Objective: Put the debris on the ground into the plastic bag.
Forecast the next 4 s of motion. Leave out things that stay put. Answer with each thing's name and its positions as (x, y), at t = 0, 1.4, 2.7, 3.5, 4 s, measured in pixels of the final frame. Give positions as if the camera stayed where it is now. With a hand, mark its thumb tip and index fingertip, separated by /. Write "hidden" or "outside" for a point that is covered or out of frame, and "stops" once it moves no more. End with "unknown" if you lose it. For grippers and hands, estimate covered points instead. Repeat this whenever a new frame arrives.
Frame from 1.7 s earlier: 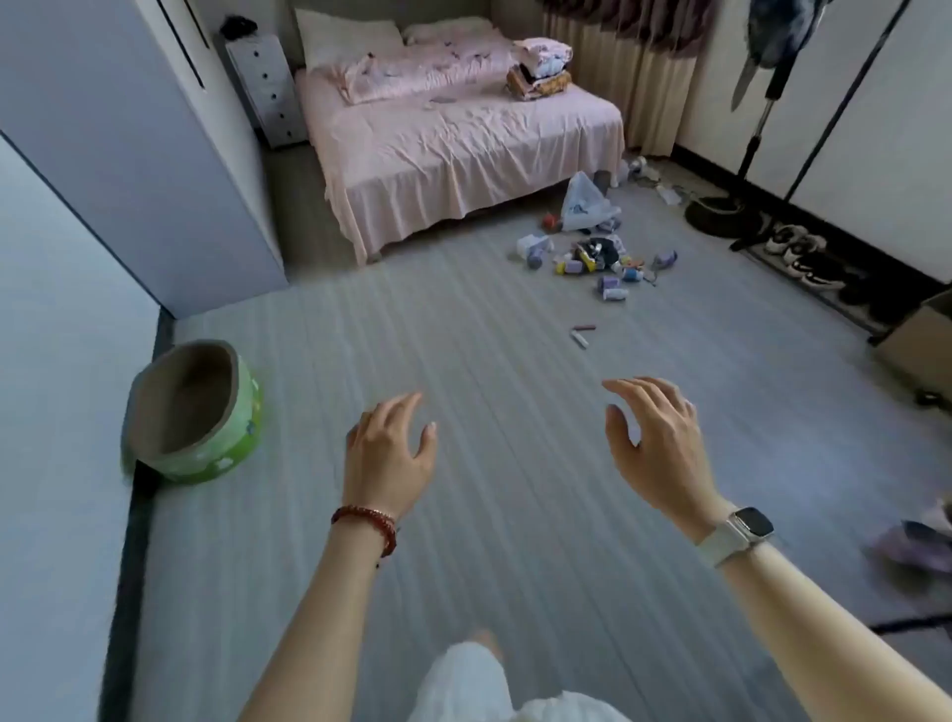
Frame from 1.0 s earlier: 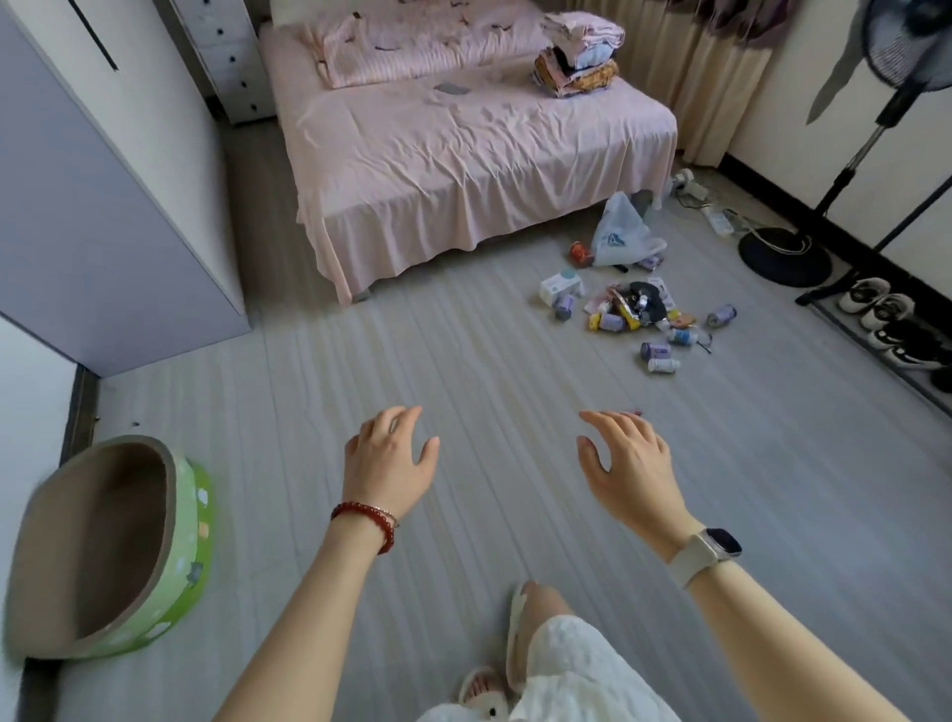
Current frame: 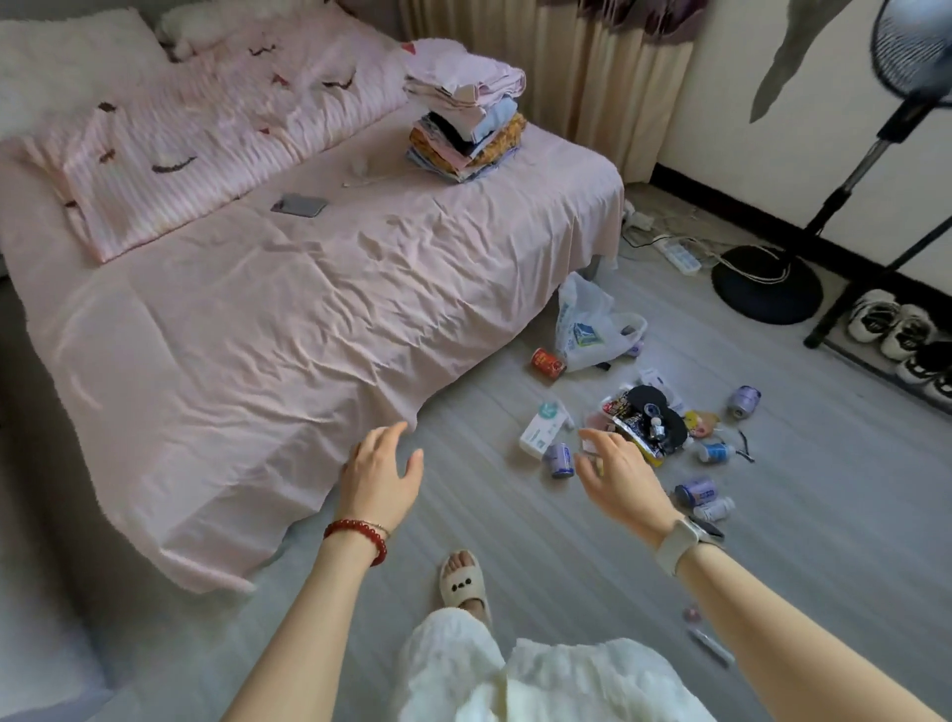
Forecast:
left hand: (413, 451)/(401, 425) (681, 133)/(687, 133) (943, 272)/(948, 294) (659, 368)/(649, 380) (618, 350)/(608, 356)
right hand: (578, 456)/(579, 434) (767, 180)/(776, 187) (851, 262)/(831, 287) (630, 335)/(618, 341) (617, 336)/(605, 340)

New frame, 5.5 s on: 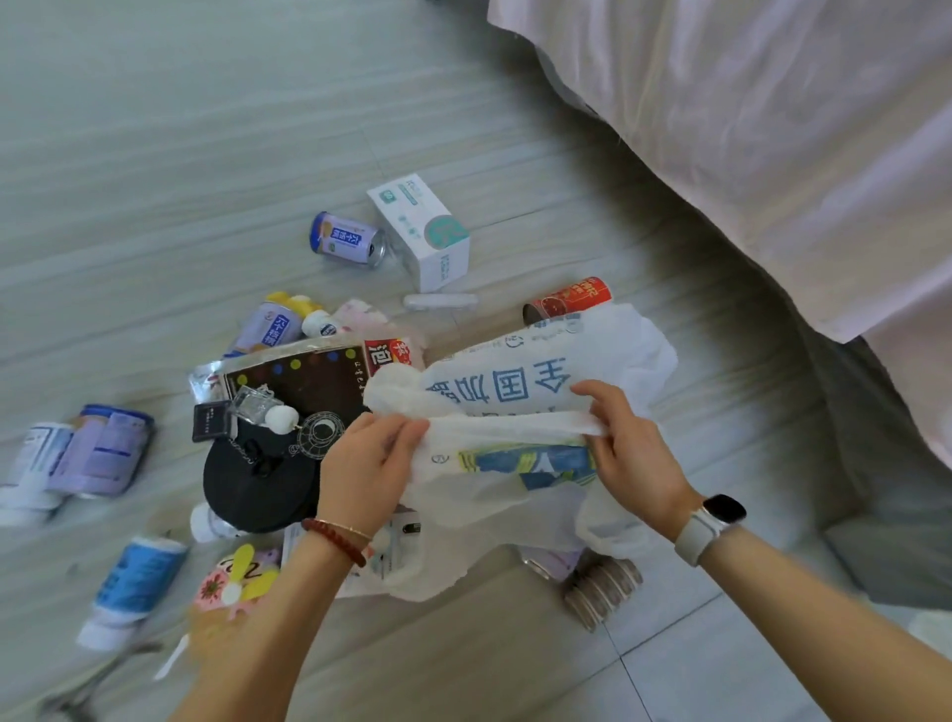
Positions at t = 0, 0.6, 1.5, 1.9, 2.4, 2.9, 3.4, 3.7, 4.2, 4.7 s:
white plastic bag with blue logo: (513, 439) (507, 460) (414, 432) (246, 508) (144, 509) outside outside outside outside outside
black disc with silver ornament and trinkets: (260, 469) (260, 469) (260, 469) (260, 469) (260, 469) (260, 469) (260, 469) (260, 469) (260, 469) (255, 493)
blue bottle with white cap: (134, 588) (134, 588) (134, 588) (134, 588) (134, 588) (134, 588) (134, 588) (134, 588) (134, 588) (150, 578)
left hand: (423, 416)/(416, 442) (404, 420)/(415, 433) (363, 369)/(369, 388) (143, 426)/(172, 445) (21, 438)/(70, 451) outside outside outside (94, 655)/(79, 630) (168, 611)/(121, 574)
right hand: (583, 419)/(567, 384) (599, 396)/(568, 390) (493, 331)/(499, 323) (331, 383)/(334, 404) (234, 419)/(181, 393) outside (9, 667)/outside outside (190, 516)/(161, 470) (215, 530)/(170, 463)

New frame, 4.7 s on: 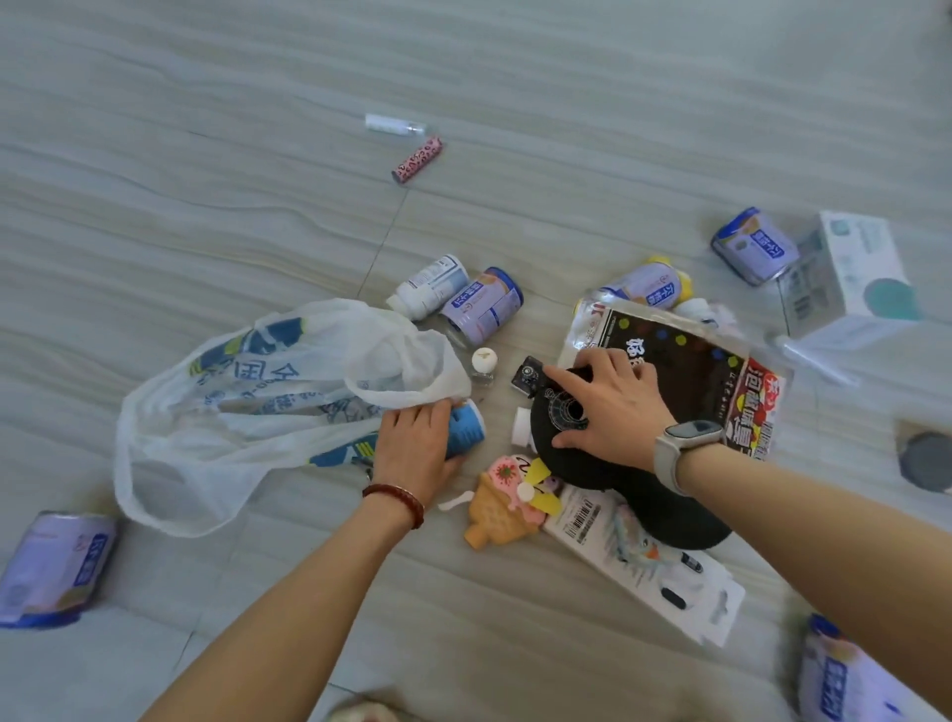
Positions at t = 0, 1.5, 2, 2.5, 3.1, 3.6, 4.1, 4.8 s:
white plastic bag with blue logo: (290, 402) (253, 434) (287, 386) (302, 335) stops
black disc with silver ornament and trinkets: (573, 424) (327, 384) (327, 384) (327, 384) (327, 384) (327, 384) hidden hidden
black round disc: hidden hidden (589, 441) (589, 441) (592, 464) (469, 328) (341, 326) (343, 320)
black round disc: (681, 509) (681, 509) (681, 509) (681, 509) (681, 509) (681, 509) (681, 509) (686, 561)
ice-cream-shaped pink and orange toy: (509, 500) (509, 500) (509, 500) (509, 500) (518, 495) (403, 451) (302, 341) (287, 347)
metal cuticle nippers: (387, 496) (387, 496) (387, 496) (387, 496) (387, 496) (387, 496) (387, 496) (417, 483)
left hand: (459, 462)/(446, 409) (159, 391)/(155, 398) (118, 371)/(127, 365) (236, 339)/(211, 309) (531, 498)/(491, 458) (402, 463)/(373, 414) (273, 342)/(258, 321) (440, 507)/(423, 470)
right hand: (547, 436)/(542, 358) (344, 375)/(342, 323) (425, 264)/(417, 256) (500, 260)/(497, 216) (573, 422)/(563, 394) (486, 256)/(466, 240) (358, 302)/(353, 271) (639, 555)/(598, 500)

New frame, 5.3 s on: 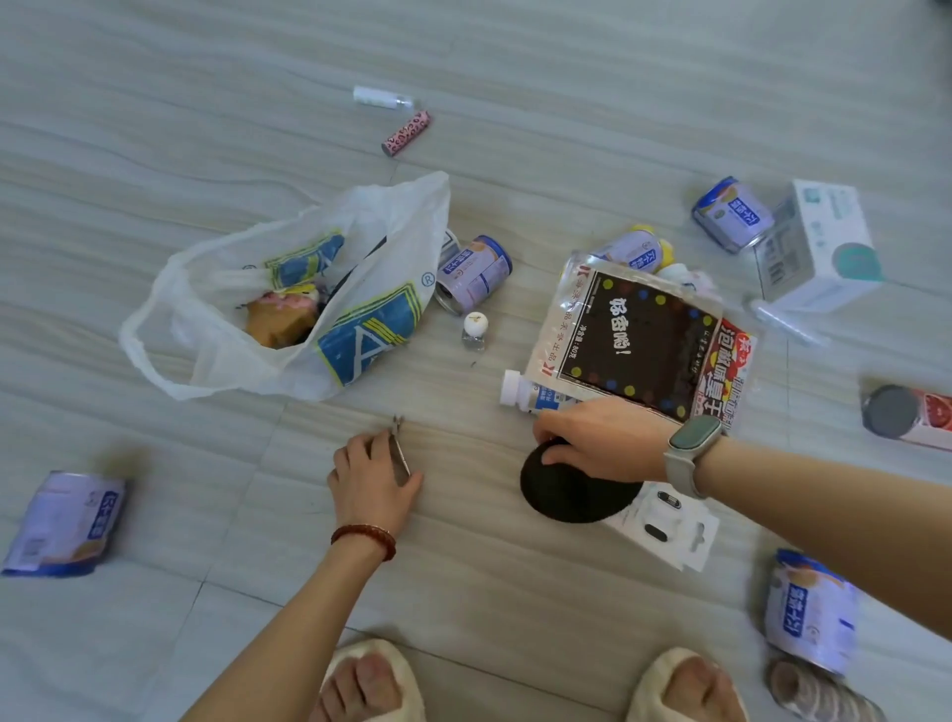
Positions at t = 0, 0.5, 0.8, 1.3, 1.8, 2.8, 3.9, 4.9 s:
white plastic bag with blue logo: (305, 298) (305, 298) (305, 298) (323, 288) (320, 288) (302, 299) (302, 299) (306, 322)
black round disc: (579, 476) (329, 163) (331, 252) (353, 251) stops
metal cuticle nippers: (399, 448) (233, 238) (313, 323) (305, 338) (305, 338) hidden hidden hidden
white pill bottle with blue label: (535, 396) (535, 396) (535, 396) (535, 396) (535, 396) (516, 387) (292, 272) hidden
dark brown snack packet: (644, 342) (644, 342) (644, 342) (644, 342) (644, 342) (649, 359) (425, 256) (289, 280)
left hand: (417, 465)/(384, 428) (266, 246)/(230, 225) (302, 283)/(288, 278) (252, 289)/(177, 278) (184, 217)/(198, 234) (516, 413)/(493, 365) (368, 306)/(382, 267) (141, 282)/(160, 312)
right hand: (536, 450)/(544, 444) (394, 141)/(375, 109) (357, 238)/(350, 207) (391, 257)/(396, 198) (406, 178)/(402, 189) (624, 301)/(630, 251) (443, 203)/(458, 190) (337, 239)/(335, 253)

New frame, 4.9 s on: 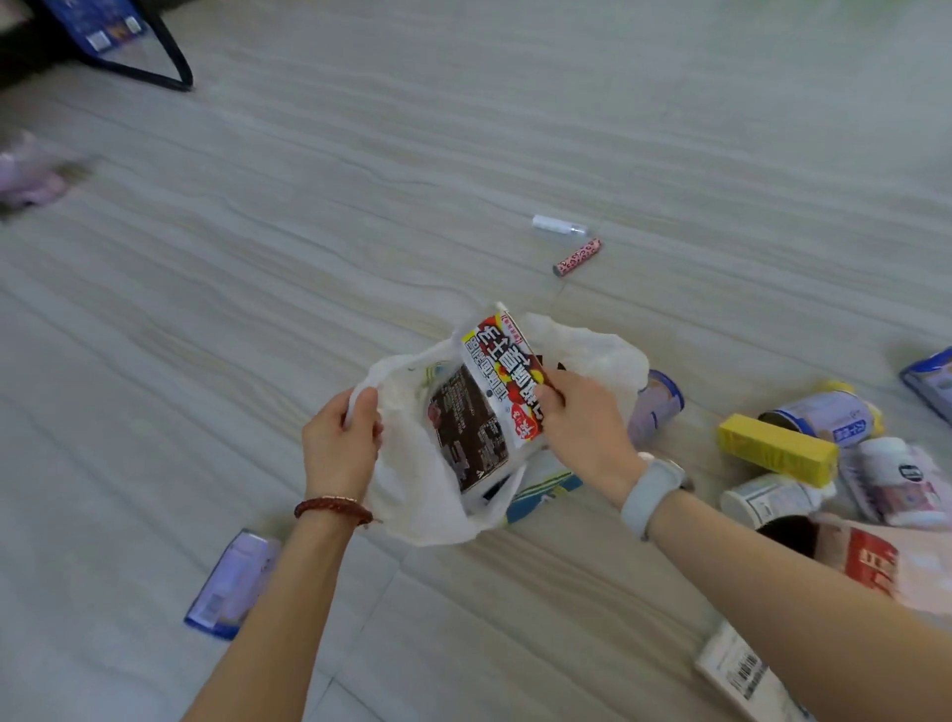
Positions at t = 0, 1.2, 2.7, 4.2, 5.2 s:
white plastic bag with blue logo: (483, 439) (547, 409) (516, 402) (473, 427) (497, 418)
dark brown snack packet: (486, 405) (508, 406) stops
red drink can: (863, 558) (863, 558) (861, 587) (457, 331) (428, 439)
left hand: (369, 390)/(380, 421) (365, 184)/(378, 189) (647, 502)/(634, 504) (440, 462)/(410, 476) (341, 381)/(354, 408)
right hand: (539, 375)/(528, 382) (845, 151)/(808, 142) (820, 645)/(802, 515) (442, 408)/(451, 294) (541, 421)/(531, 373)

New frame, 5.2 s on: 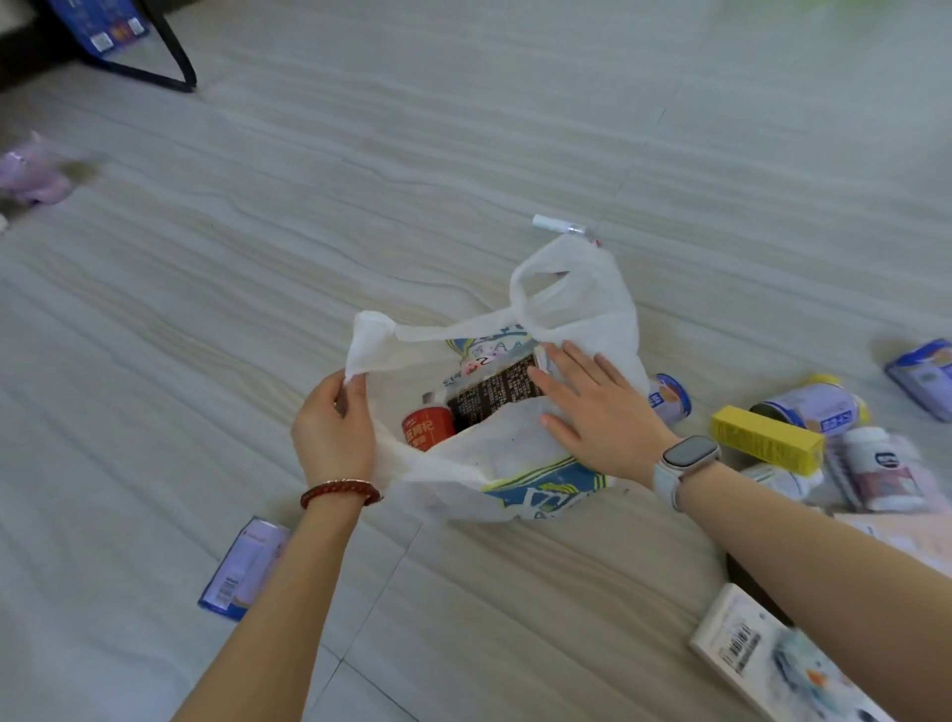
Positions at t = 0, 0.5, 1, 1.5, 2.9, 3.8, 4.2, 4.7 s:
white plastic bag with blue logo: (498, 409) (464, 382) (464, 382) (464, 382) (488, 398) (436, 408) stops
black round disc: (777, 566) (777, 566) (777, 566) (777, 566) (777, 566) (777, 566) (787, 563) (760, 544)
flat white box with barcode: (781, 662) (781, 662) (780, 702) (656, 447) (440, 415) stops
small light-blue cartoon pouch: (815, 670) (815, 670) (804, 653) (795, 417) (484, 382) (484, 382) hidden hidden
flat peach-colored packet: (900, 539) (900, 539) (900, 539) (900, 539) (900, 539) (900, 539) (892, 551) (859, 565)
left hand: (352, 371)/(364, 396) (681, 502)/(680, 459) (751, 693)/(766, 590) (661, 480)/(627, 407) (386, 415)/(339, 405) (782, 498)/(769, 449) (765, 549)/(734, 538) (758, 524)/(743, 517)
right hand: (541, 409)/(531, 365) (760, 452)/(737, 414) (804, 679)/(816, 613) (790, 442)/(836, 376) (513, 442)/(505, 399) (858, 451)/(856, 426) (883, 528)/(933, 523) (914, 557)/(905, 545)

